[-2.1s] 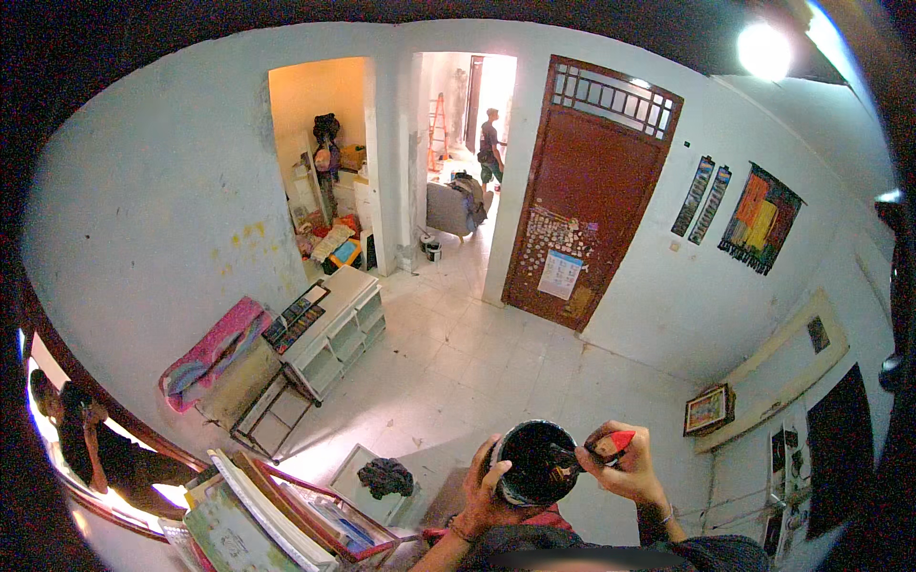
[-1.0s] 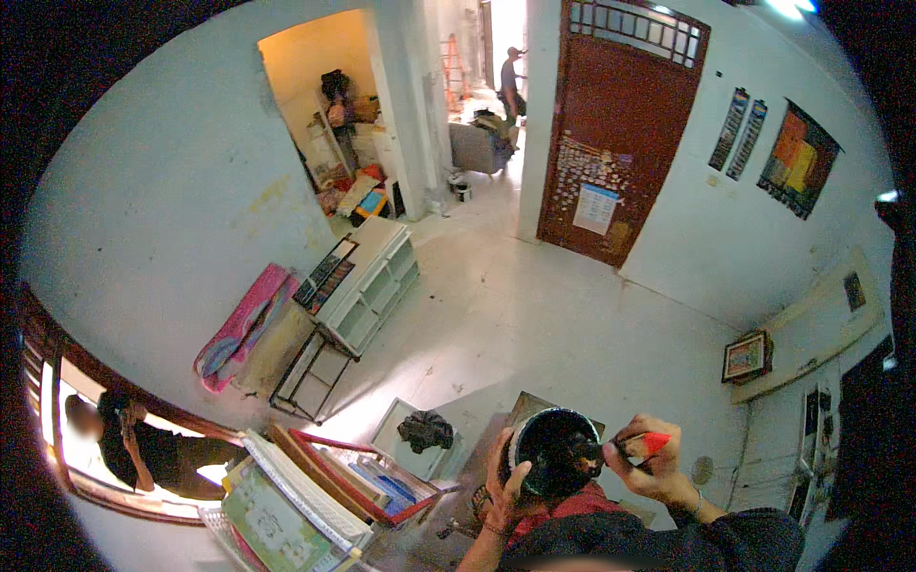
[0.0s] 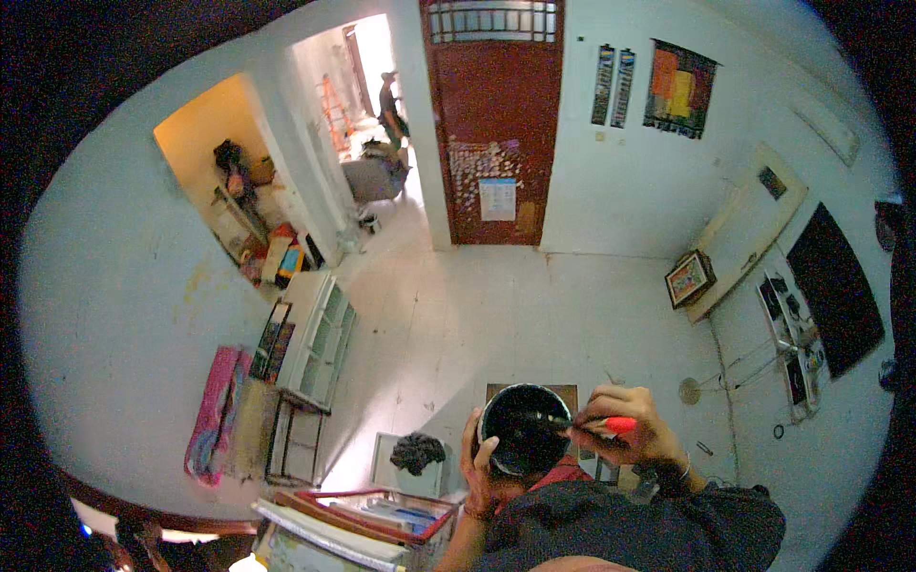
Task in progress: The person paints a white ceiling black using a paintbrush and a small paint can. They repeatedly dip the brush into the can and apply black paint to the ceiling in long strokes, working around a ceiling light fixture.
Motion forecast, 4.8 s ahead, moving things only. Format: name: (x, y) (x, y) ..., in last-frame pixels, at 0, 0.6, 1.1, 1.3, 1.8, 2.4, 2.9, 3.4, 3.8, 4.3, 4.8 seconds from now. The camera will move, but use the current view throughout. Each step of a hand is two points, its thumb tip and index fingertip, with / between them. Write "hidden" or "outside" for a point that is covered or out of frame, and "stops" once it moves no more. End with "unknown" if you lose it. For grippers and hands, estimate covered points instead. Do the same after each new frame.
small round paint can: (524, 432) (599, 385) (583, 376) (581, 380) (607, 369) (648, 243) (647, 220) (646, 215) (643, 211) (636, 203) (630, 202)
paintbrush with red-tipped handle: (571, 428) (659, 404) (673, 384) (708, 353) hidden hidden hidden outside hidden hidden hidden
left hand: (527, 455)/(498, 437) (610, 432)/(567, 382) (603, 424)/(555, 364) (599, 426)/(549, 369) (615, 416)/(573, 352) (663, 282)/(623, 232) (652, 245)/(624, 207) (649, 242)/(622, 203) (645, 235)/(618, 199) (636, 223)/(611, 190) (635, 241)/(601, 187)
right hand: (572, 428)/(584, 424) (664, 428)/(664, 416) (680, 417)/(686, 399) (703, 387)/(722, 374) unknown

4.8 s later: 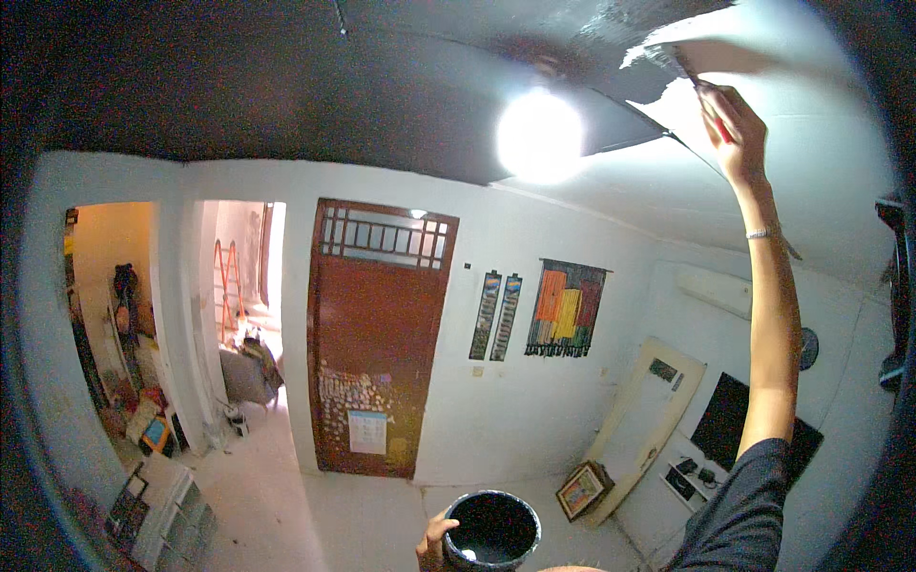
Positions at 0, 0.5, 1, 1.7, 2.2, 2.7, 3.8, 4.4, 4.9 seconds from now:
small round paint can: (492, 531) (482, 542) (483, 537) (465, 539) (466, 546) (454, 558) outside outside outside
paintbrush with red-tipped handle: (696, 83) (640, 103) (803, 90) (625, 99) (667, 82) (746, 70) (821, 76) (693, 66) hidden
left hand: (499, 569)/(452, 520) (486, 570)/(440, 523) outside/(440, 526) outside/(421, 530) outside/(423, 530) outside/(408, 550) outside outside outside
right hand: (701, 106)/(700, 89) (631, 131)/(630, 116) (780, 97)/(789, 93) (637, 112)/(640, 106) (660, 108)/(655, 86) (735, 86)/(740, 77) (802, 77)/(810, 72) (688, 92)/(679, 63) unknown

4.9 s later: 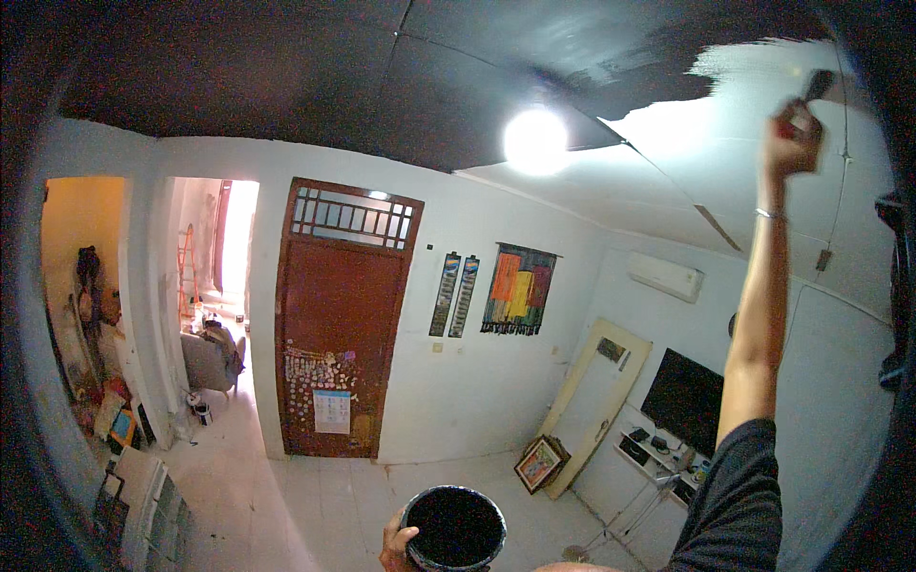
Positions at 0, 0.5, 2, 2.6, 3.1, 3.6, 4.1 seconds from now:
small round paint can: (454, 529) (455, 546) outside outside hidden hidden hidden
paintbrush with red-tipped handle: (801, 106) (707, 95) (522, 519) outside hidden hidden hidden
left hand: (470, 560)/(412, 525) outside/(412, 543) outside outside unknown
right hand: (783, 106)/(792, 107) (702, 107)/(701, 99) (536, 505)/(534, 505) outside unknown

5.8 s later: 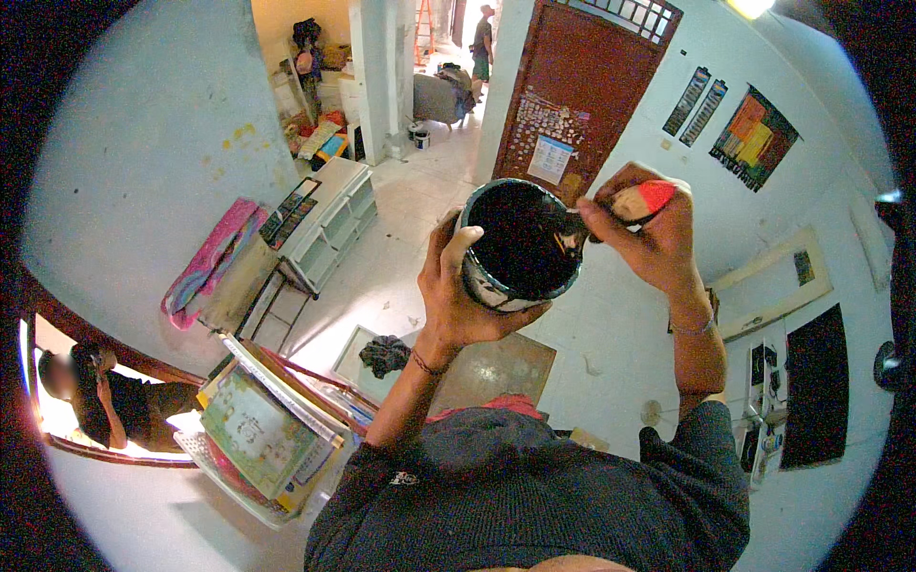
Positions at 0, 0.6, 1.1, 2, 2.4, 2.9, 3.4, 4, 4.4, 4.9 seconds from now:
small round paint can: (520, 246) (548, 257) (615, 256) (619, 252) (640, 243) (643, 222) (638, 214) (642, 209) (644, 214) (643, 238)
paintbrush with red-tipped handle: (597, 219) (632, 239) (698, 247) (847, 211) hidden hidden hidden hidden hidden hidden
left hand: (536, 296)/(482, 224) (559, 309)/(520, 237) (608, 314)/(591, 223) (620, 307)/(600, 220) (638, 297)/(622, 214) (647, 269)/(623, 192) (635, 272)/(615, 190) (635, 263)/(615, 178) (637, 262)/(612, 184) (636, 276)/(614, 203)
right hand: (579, 208)/(596, 211) (613, 225)/(636, 222) (684, 233)/(703, 245) (845, 244)/(847, 246) unknown

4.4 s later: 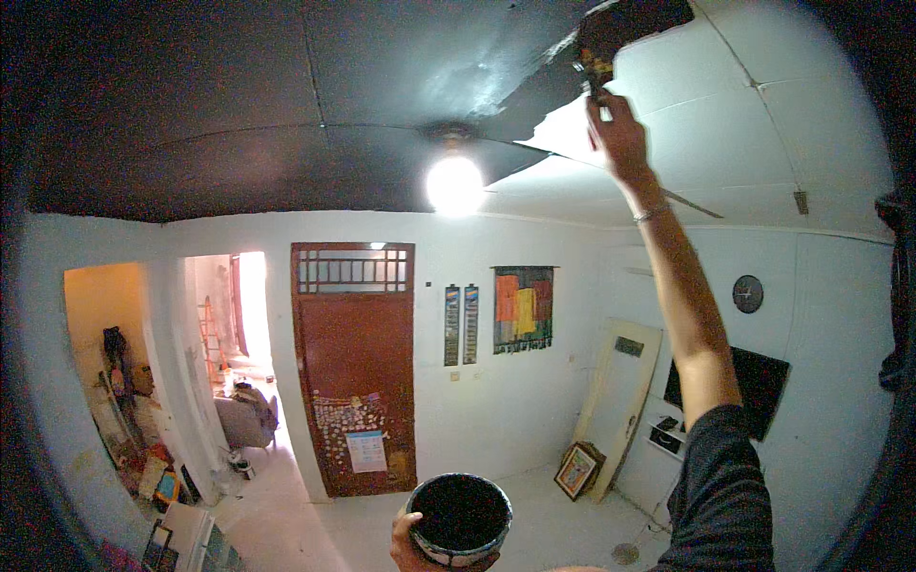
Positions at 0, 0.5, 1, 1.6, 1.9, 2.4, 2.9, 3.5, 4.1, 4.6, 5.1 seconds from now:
small round paint can: (459, 519) (473, 540) (455, 546) (446, 545) (450, 541) (460, 540) (465, 560) (478, 571) outside outside outside
paintbrush with red-tipped handle: (597, 89) (677, 56) (532, 114) (583, 73) (582, 77) (666, 34) (568, 83) (689, 3) (726, 13) (560, 93) (675, 69)
left hand: (484, 554)/(414, 517) (492, 568)/(426, 532) outside/(415, 541) outside/(406, 539) outside/(408, 533) outside/(417, 530) outside/(419, 553) outside/(428, 563) outside/(425, 570) outside outside/(383, 569)
right hand: (592, 116)/(587, 99) (678, 71)/(683, 69) (538, 132)/(528, 120) (581, 93)/(586, 92) (585, 94)/(587, 91) (667, 47)/(676, 44) (586, 102)/(578, 87) (685, 12)/(693, 4) (710, 40)/(717, 29) (563, 117)/(557, 102) (668, 62)/(667, 68)

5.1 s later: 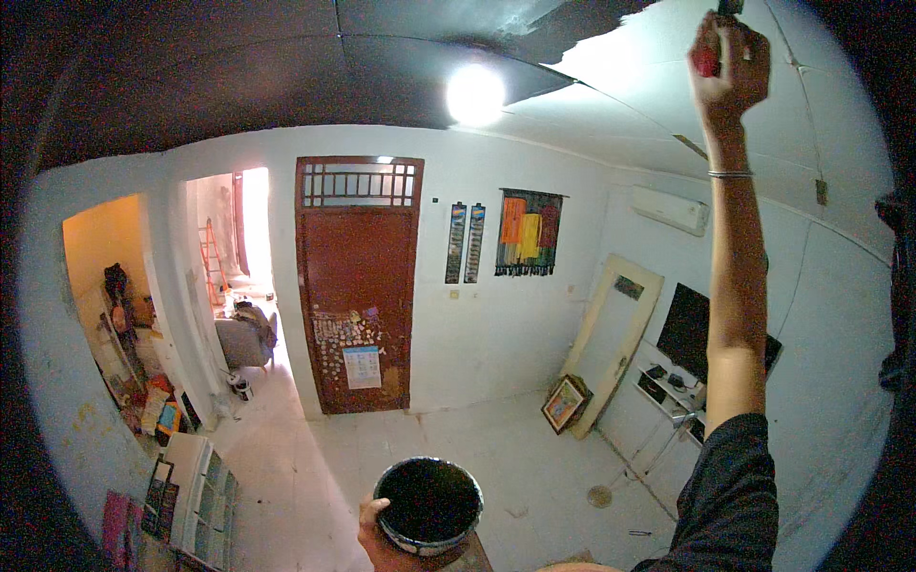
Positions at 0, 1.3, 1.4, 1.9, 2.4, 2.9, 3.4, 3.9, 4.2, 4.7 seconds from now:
small round paint can: (428, 506) (430, 399) (433, 405) (418, 417) (424, 412) (430, 408) (428, 410) stops
paintbrush with red-tipped handle: (720, 26) (493, 377) (465, 384) (419, 394) (429, 395) (473, 344) (483, 314) (488, 298) (488, 291) (490, 284)
left hand: (415, 530)/(379, 486) (426, 414)/(406, 401) (426, 419)/(409, 407) (418, 434)/(393, 412) (429, 429)/(405, 410) (451, 436)/(407, 403) (451, 437)/(407, 405) (450, 438)/(408, 409) stops
right hand: (714, 18)/(712, 22) (508, 368)/(522, 355) (471, 379)/(480, 371) (416, 399)/(420, 387) (430, 400)/(432, 389) (470, 337)/(478, 331) (486, 297)/(496, 289) (496, 284)/(506, 273) (495, 275)/(507, 265) (500, 271)/(511, 259)

